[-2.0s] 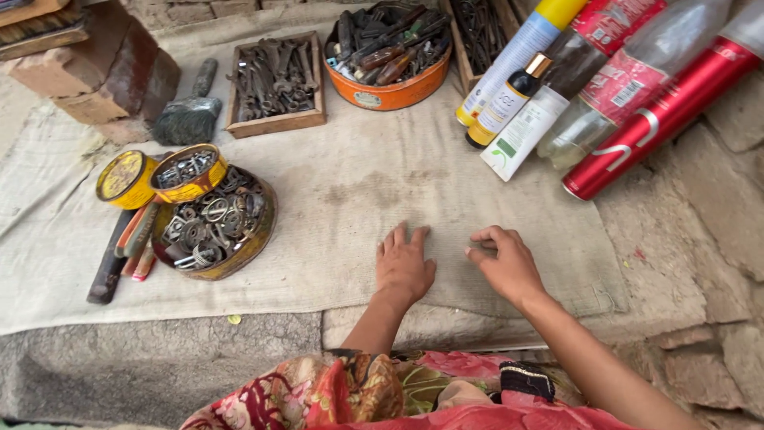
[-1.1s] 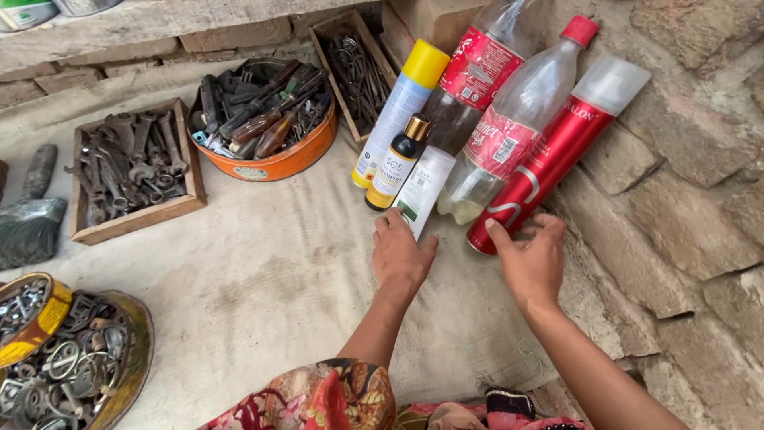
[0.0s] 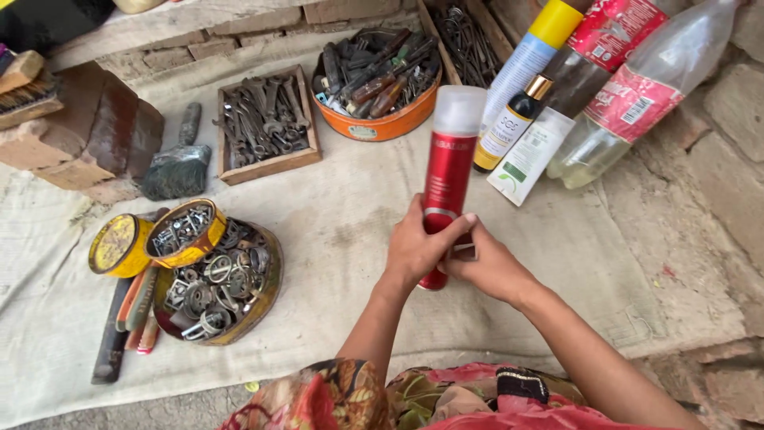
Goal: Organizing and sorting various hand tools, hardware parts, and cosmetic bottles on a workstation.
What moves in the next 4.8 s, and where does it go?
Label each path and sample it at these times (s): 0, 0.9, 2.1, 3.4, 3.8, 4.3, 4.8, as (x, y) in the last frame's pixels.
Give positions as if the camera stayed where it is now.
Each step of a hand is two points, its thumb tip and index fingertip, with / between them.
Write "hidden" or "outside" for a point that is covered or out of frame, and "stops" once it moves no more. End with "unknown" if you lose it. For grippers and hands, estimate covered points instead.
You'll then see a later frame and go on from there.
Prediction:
red hairspray can: (448, 185) (364, 197) (364, 197) (363, 190) (363, 188) (398, 137) (510, 85)
yellow and blue spray can: (523, 67) (523, 67) (523, 67) (473, 75) (444, 122) (360, 134) (360, 134)
dark shampoo bottle with gold cap: (511, 124) (493, 122) (352, 162) (288, 201) stops
white cosmetic tube: (530, 156) (515, 156) (415, 189) (315, 290) stops
left hand: (474, 222)/(441, 203) (468, 174)/(455, 141) (390, 186)/(371, 194) (367, 200)/(341, 199) (378, 212)/(349, 212) (412, 167)/(383, 165) (488, 162)/(457, 143)
right hand: (443, 261)/(448, 230) (508, 202)/(505, 206) (431, 227)/(428, 232) (441, 144)/(453, 150) (442, 210)/(453, 212) (425, 213)/(424, 201) (468, 182)/(466, 175)

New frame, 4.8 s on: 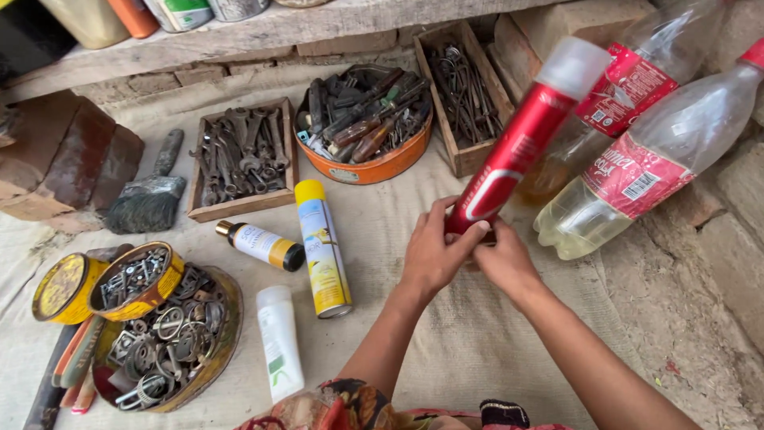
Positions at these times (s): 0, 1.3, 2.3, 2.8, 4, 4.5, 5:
red hairspray can: (521, 143) (528, 112) stops
yellow and blue spray can: (322, 248) (322, 248) (300, 228) (409, 200) (542, 149) stops
left hand: (490, 227)/(458, 196) (463, 186)/(453, 181) (340, 251)/(314, 223) (428, 244)/(384, 200) (489, 231)/(466, 211) (486, 221)/(457, 209) (485, 217)/(463, 214)
right hand: (467, 240)/(466, 229) (469, 189)/(479, 189) (411, 253)/(406, 258) (414, 245)/(414, 258) (493, 205)/(516, 209) (491, 211)/(517, 204) (491, 214)/(514, 206)

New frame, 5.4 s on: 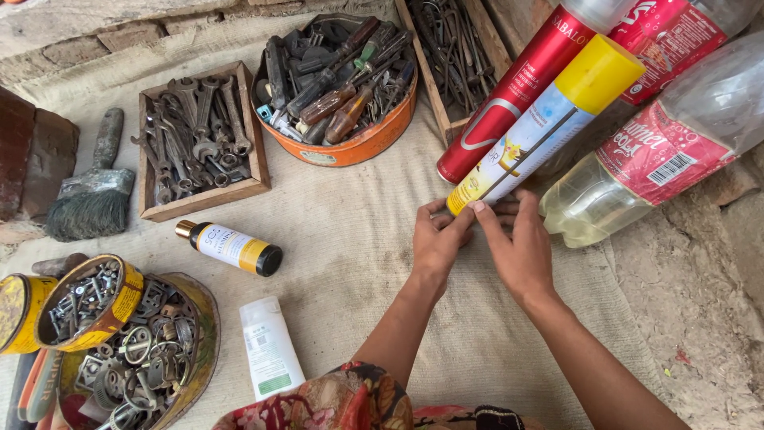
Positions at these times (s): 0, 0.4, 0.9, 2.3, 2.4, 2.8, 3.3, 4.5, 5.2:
dark shampoo bottle with gold cap: (230, 247) (230, 247) (230, 247) (218, 244) (218, 238) (228, 229) (243, 199) (558, 197) (538, 180)
left hand: (471, 205)/(446, 202) (471, 203)/(447, 204) (458, 201)/(445, 207) (288, 244)/(253, 239) (281, 246)/(235, 230) (278, 227)/(255, 224) (265, 223)/(228, 225) (503, 258)/(510, 217) (494, 233)/(475, 221)
right hand: (478, 205)/(507, 191) (480, 202)/(502, 196) (482, 203)/(504, 190) (404, 267)/(407, 281) (398, 274)/(403, 289) (413, 264)/(419, 276) (392, 273)/(399, 281) (517, 255)/(541, 243) (502, 231)/(524, 225)

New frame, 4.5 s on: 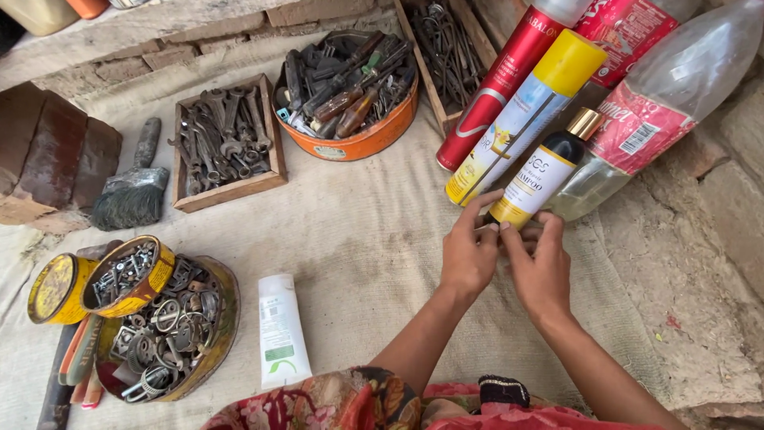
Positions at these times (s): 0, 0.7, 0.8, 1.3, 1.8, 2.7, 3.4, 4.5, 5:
dark shampoo bottle with gold cap: (542, 174) (526, 163) stops
white cosmetic tube: (282, 331) (282, 331) (282, 331) (282, 331) (282, 331) (401, 217) (542, 207) stops
left hand: (492, 228)/(498, 191) (489, 213)/(473, 205) (488, 212)/(472, 204) (482, 212)/(472, 201) (410, 219)/(412, 209) (412, 214)/(356, 186) (500, 205)/(490, 207) (506, 231)/(491, 221) (497, 238)/(486, 224)
right hand: (505, 225)/(529, 217) (494, 208)/(516, 205) (493, 209)/(514, 204) (494, 216)/(515, 208) (473, 236)/(468, 232) (400, 296)/(401, 270) (515, 243)/(524, 217) (527, 231)/(548, 225) (529, 226)/(560, 222)

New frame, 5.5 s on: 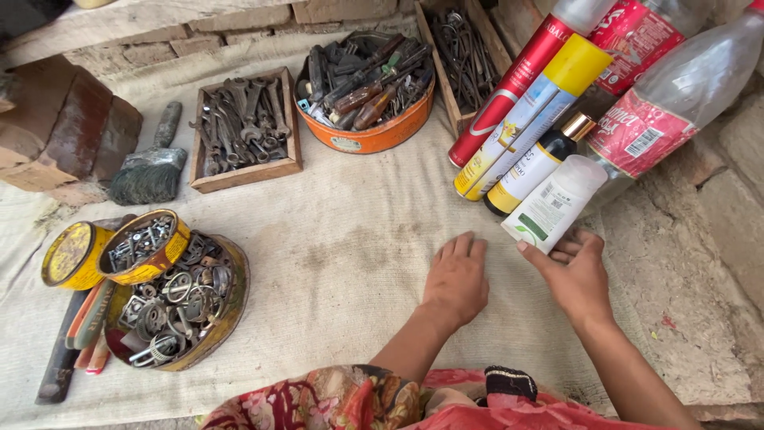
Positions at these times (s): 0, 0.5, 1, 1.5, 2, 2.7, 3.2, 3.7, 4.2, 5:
white cosmetic tube: (554, 204) (567, 196) stops
small open yellow tin of screws: (143, 247) (143, 247) (143, 247) (143, 247) (161, 235) (192, 227) (377, 255) (424, 262) (440, 258) (450, 257)
small yellow tin with lid: (75, 256) (75, 256) (75, 256) (75, 256) (75, 256) (75, 256) (75, 256) (75, 256) (75, 256) (121, 238)
left hand: (480, 279)/(480, 242) (462, 330)/(442, 277) (443, 357)/(417, 299) (292, 315)/(290, 294) (145, 252)/(188, 267) (170, 250)/(192, 252) (360, 276)/(364, 282) (411, 285)/(389, 279) (333, 268)/(339, 275) (138, 236)/(191, 249)
right hand: (522, 246)/(574, 231) (519, 295)/(595, 275) (486, 333)/(535, 296) (309, 339)/(342, 300) (216, 265)/(229, 265) (207, 250)/(212, 258) (399, 280)/(401, 287) (446, 284)/(447, 294) (443, 275)/(470, 289) (209, 250)/(222, 245)

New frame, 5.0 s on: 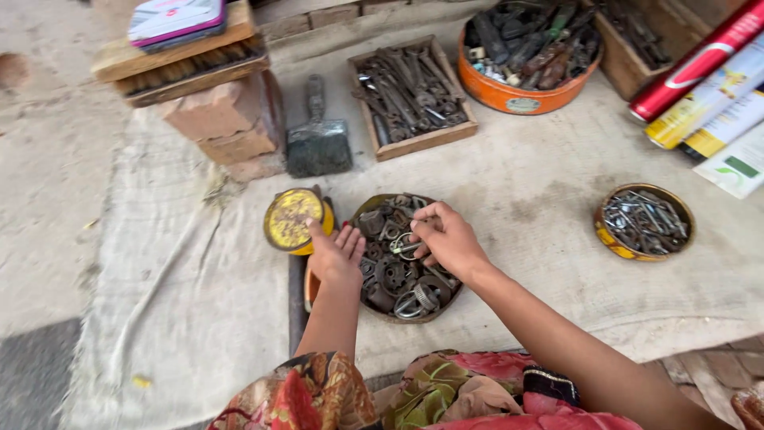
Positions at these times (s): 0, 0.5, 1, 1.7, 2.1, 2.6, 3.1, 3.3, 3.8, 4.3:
small yellow tin with lid: (298, 221) (288, 232) (360, 191) (549, 247) (551, 255) (539, 258) stops
round orange tin of screwdrivers: (530, 56) (530, 56) (530, 56) (530, 56) (530, 56) (530, 56) (530, 56) (530, 56) (534, 34) (525, 44)
left hand: (310, 218)/(341, 230) (304, 228)/(333, 226) (372, 212)/(381, 225) (545, 261)/(545, 283) (549, 268)/(545, 287) (549, 209)/(533, 234) (537, 111)/(504, 125) (505, 93)/(468, 110) (528, 88)/(473, 111) (512, 126)/(476, 124)
right hand: (416, 223)/(417, 219) (454, 218)/(450, 218) (491, 223)/(485, 225) (583, 260)/(591, 245) (581, 266)/(596, 255) (587, 227)/(600, 215) (564, 118)/(567, 123) (543, 82)/(527, 107) (547, 77)/(538, 97) (547, 96)/(539, 122)

